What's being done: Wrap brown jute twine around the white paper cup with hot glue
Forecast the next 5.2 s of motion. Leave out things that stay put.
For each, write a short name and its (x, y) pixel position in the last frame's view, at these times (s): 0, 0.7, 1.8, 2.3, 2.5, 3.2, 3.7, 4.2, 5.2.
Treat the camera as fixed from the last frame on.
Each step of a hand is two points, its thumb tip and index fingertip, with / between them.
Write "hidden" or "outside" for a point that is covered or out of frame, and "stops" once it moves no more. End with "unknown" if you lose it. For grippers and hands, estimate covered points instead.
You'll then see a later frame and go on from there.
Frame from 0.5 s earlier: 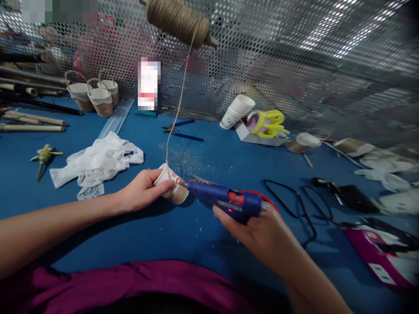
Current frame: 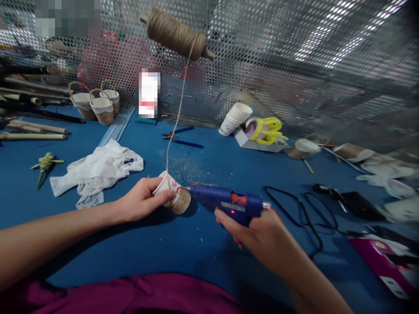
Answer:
blue hot glue gun: (230, 203) (235, 200) (237, 203) (228, 214) (224, 215) (209, 157) (210, 162) stops
brown jute twine strand: (170, 144) (170, 144) (170, 144) (170, 144) (170, 144) (170, 144) (173, 151) (209, 147) (202, 150)
left hand: (174, 192)/(176, 198) (173, 193)/(176, 197) (173, 192)/(177, 193) (174, 185)/(178, 189) (173, 184)/(178, 188) (173, 186)/(176, 190) (179, 194)/(175, 202) (181, 194)/(183, 191) (177, 199)/(182, 193)
right hand: (217, 212)/(232, 231) (220, 210)/(231, 227) (220, 214)/(233, 231) (216, 224)/(212, 225) (212, 225)/(209, 223) (209, 158)/(216, 166) (170, 169)/(165, 174) (195, 163)/(193, 167) (190, 167)/(189, 172)

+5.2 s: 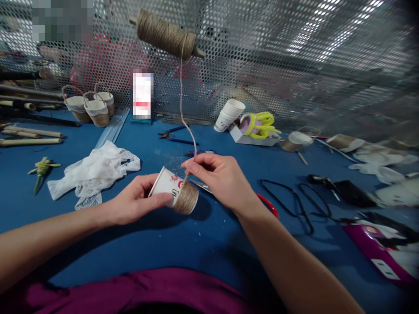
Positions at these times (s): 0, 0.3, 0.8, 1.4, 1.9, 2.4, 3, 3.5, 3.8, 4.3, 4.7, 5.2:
white paper cup partly wrapped in twine: (175, 191) (175, 191) (175, 191) (174, 190) (167, 177) (170, 178) (171, 176) (172, 181) (174, 183) (173, 186) (173, 190) (174, 195)
brown jute twine strand: (194, 147) (195, 148) (189, 148) (186, 148) (167, 142) (167, 142) (167, 142) (167, 142) (167, 142) (167, 142) (180, 159) (181, 127)
left hand: (173, 196)/(178, 190) (172, 196)/(177, 191) (171, 197)/(176, 192) (170, 196)/(175, 194) (167, 173)/(171, 171) (169, 177)/(172, 173) (171, 179)/(176, 173) (171, 184)/(174, 180) (172, 189)/(176, 185) (173, 197)/(175, 190) (175, 202)/(175, 196) (178, 204)/(180, 199)
right hand: (184, 163)/(184, 169) (184, 164)/(184, 169) (181, 168)/(180, 173) (178, 170)/(178, 175) (181, 169)/(184, 160) (172, 190)/(176, 166) (176, 189)/(180, 165) (181, 194)/(186, 172) (181, 190)/(184, 173) (179, 191)/(181, 174) (178, 181)/(176, 176) (179, 120)/(177, 128)

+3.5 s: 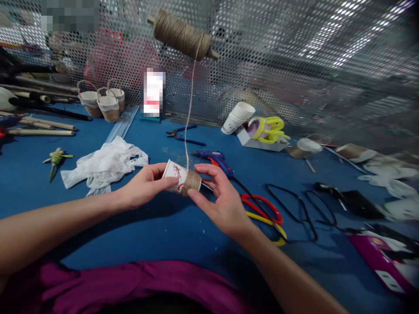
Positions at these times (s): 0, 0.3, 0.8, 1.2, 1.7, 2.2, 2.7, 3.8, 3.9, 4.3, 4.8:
white paper cup partly wrapped in twine: (181, 179) (182, 181) (181, 183) (181, 187) (182, 193) (184, 199) (196, 241) (176, 182) (174, 178) stops
blue hot glue gun: (215, 160) (215, 160) (215, 160) (215, 160) (215, 160) (215, 160) (215, 160) (238, 165) (231, 176) (231, 189) (225, 195)
brown jute twine strand: (186, 142) (186, 142) (186, 142) (191, 157) (193, 126) (197, 100) (170, 174) (169, 141) stops
left hand: (180, 181)/(183, 178) (181, 186)/(184, 183) (182, 194)/(183, 187) (183, 199)/(183, 193) (185, 201)/(187, 197) (189, 211)/(189, 207) (195, 255)/(195, 249) (179, 188)/(178, 184) stops
right hand: (189, 192)/(195, 171) (189, 188)/(192, 171) (187, 188)/(189, 172) (187, 179)/(184, 174) (191, 119)/(188, 127) (199, 91)/(192, 85) (182, 193)/(167, 200) (226, 180)/(228, 184) (217, 190)/(213, 185) (213, 196)/(213, 201) (226, 201)/(210, 203)

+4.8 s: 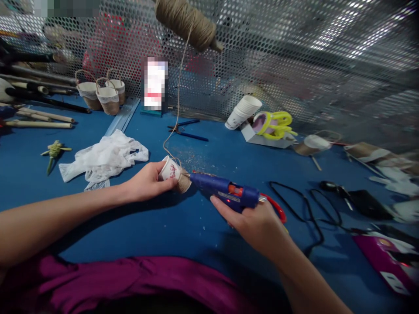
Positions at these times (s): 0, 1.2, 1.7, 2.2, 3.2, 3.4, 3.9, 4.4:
left hand: (178, 182)/(180, 179) (176, 172)/(182, 175) (176, 173)/(180, 176) (174, 178)/(181, 181) stops

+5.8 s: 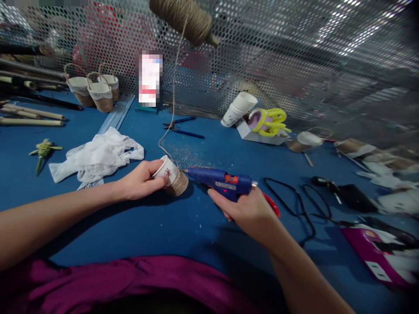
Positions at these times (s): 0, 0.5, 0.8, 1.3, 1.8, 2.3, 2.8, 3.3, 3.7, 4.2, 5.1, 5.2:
white paper cup partly wrapped in twine: (172, 175) (171, 174) (171, 174) (171, 176) (172, 174) (176, 180) (179, 190) (176, 188) (176, 188) (177, 190) stops
blue hot glue gun: (223, 183) (221, 195) (223, 193) (221, 179) (224, 155) (211, 153) (215, 156) stops
brown jute twine strand: (166, 133) (166, 133) (166, 133) (166, 133) (166, 133) (166, 133) (168, 146) (192, 144) (195, 142) (189, 149) (180, 151) (179, 151)
left hand: (170, 178)/(174, 182) (169, 177)/(175, 180) (170, 177)/(172, 181) (169, 178)/(173, 181) (170, 177)/(170, 182) (172, 188)/(165, 197) (174, 203)/(174, 210) (174, 186)/(176, 189) (175, 184)/(178, 187) (176, 191)/(178, 194) (175, 194)/(177, 198) (175, 193)/(175, 199)
right hand: (213, 192)/(221, 211) (211, 204)/(211, 210) (215, 202)/(210, 204) (208, 189)/(225, 208) (218, 161)/(223, 168) (206, 153)/(205, 163) (181, 173)/(180, 171) (204, 158)/(210, 164) (204, 159)/(212, 164) (192, 159)/(197, 165) (181, 169)/(187, 174) (180, 170)/(187, 175)

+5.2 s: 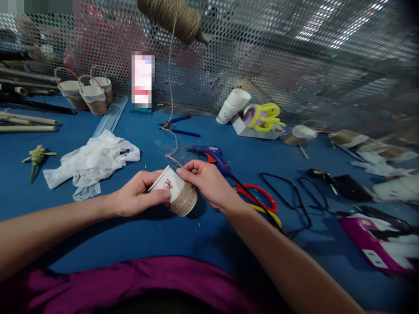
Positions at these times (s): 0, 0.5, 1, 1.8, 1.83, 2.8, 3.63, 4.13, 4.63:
white paper cup partly wrapped in twine: (175, 191) (172, 174) (171, 172) (168, 172) (168, 172) (170, 180) stops
blue hot glue gun: (211, 155) (211, 155) (211, 155) (211, 155) (211, 155) (210, 153) (229, 168) (221, 186) (218, 187)
brown jute twine strand: (174, 151) (160, 133) stops
left hand: (171, 194)/(172, 199) (170, 170)/(173, 170) (169, 169)/(173, 168) (167, 167)/(171, 167) (168, 168)/(170, 168) (172, 174)/(174, 185) (172, 174)/(168, 182) (171, 170)/(171, 180) (170, 169)/(170, 179)
right hand: (176, 170)/(183, 174) (193, 153)/(188, 160) (174, 180)/(183, 160) (179, 186)/(183, 165) (179, 187)/(182, 166) (216, 159)/(215, 159) (213, 181)/(208, 182) (207, 197)/(225, 208) (206, 198)/(222, 208)

